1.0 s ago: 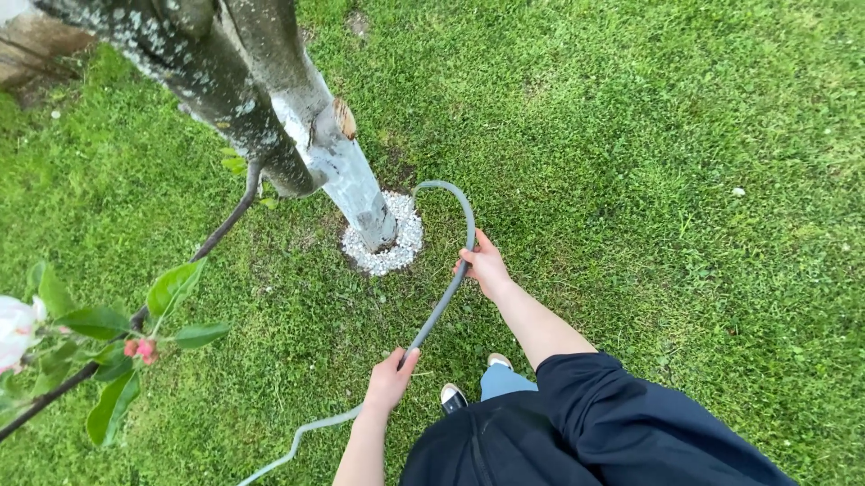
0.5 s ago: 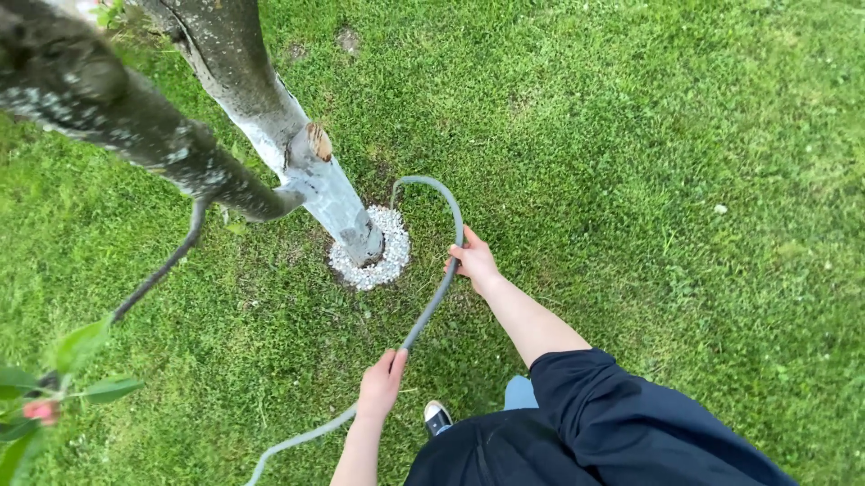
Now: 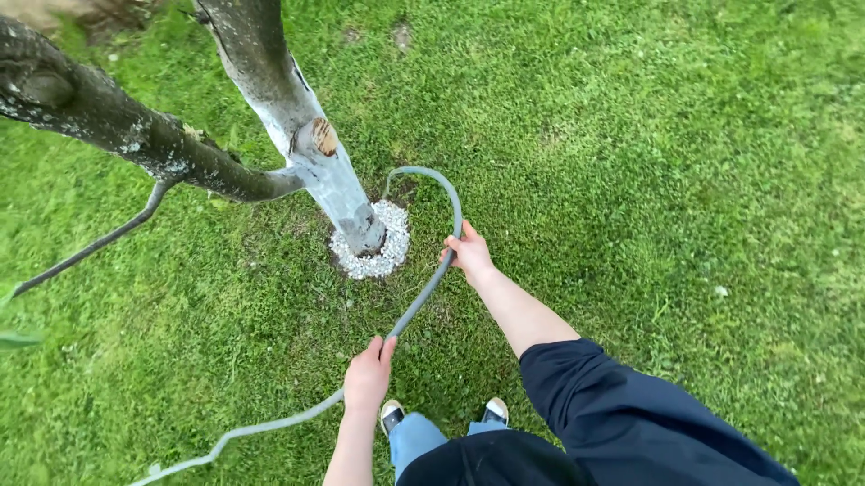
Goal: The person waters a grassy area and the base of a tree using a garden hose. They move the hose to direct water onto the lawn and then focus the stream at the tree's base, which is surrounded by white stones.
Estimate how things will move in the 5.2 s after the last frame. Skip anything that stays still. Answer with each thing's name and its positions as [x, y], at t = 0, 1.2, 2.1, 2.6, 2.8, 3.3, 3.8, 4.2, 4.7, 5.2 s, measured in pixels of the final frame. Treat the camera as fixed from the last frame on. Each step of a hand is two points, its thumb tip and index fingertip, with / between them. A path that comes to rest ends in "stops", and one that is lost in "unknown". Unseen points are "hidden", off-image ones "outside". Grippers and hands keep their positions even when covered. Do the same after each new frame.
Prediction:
gray garden hose: [430, 288] [452, 250] [443, 244] [445, 247] [444, 249] [448, 248] [448, 245] [446, 239] [440, 233] [442, 240]
left hand: [394, 339]/[390, 355] [424, 290]/[419, 311] [425, 282]/[414, 301] [426, 286]/[415, 303] [426, 284]/[417, 303] [430, 283]/[421, 305] [428, 280]/[418, 300] [428, 272]/[418, 294] [425, 267]/[415, 288] [423, 275]/[414, 296]
right hand: [450, 239]/[463, 221] [472, 203]/[478, 189] [464, 196]/[476, 186] [464, 202]/[476, 191] [464, 201]/[476, 191] [469, 202]/[480, 191] [469, 201]/[483, 191] [470, 192]/[483, 180] [464, 184]/[478, 171] [465, 192]/[481, 180]

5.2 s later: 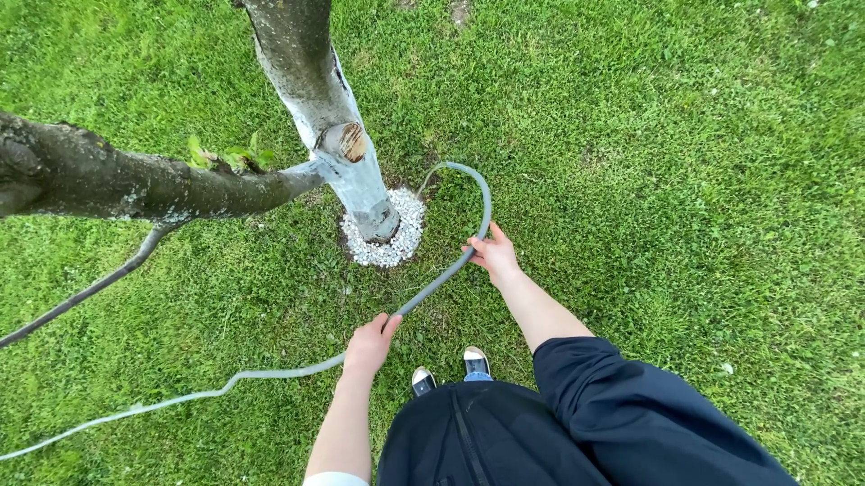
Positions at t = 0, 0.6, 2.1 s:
gray garden hose: [437, 282] [440, 291] [593, 265]
left hand: [406, 320]/[395, 335] [404, 321]/[395, 330] [549, 303]/[523, 331]
right hand: [473, 236]/[494, 223] [478, 248]/[501, 236] [632, 179]/[624, 174]

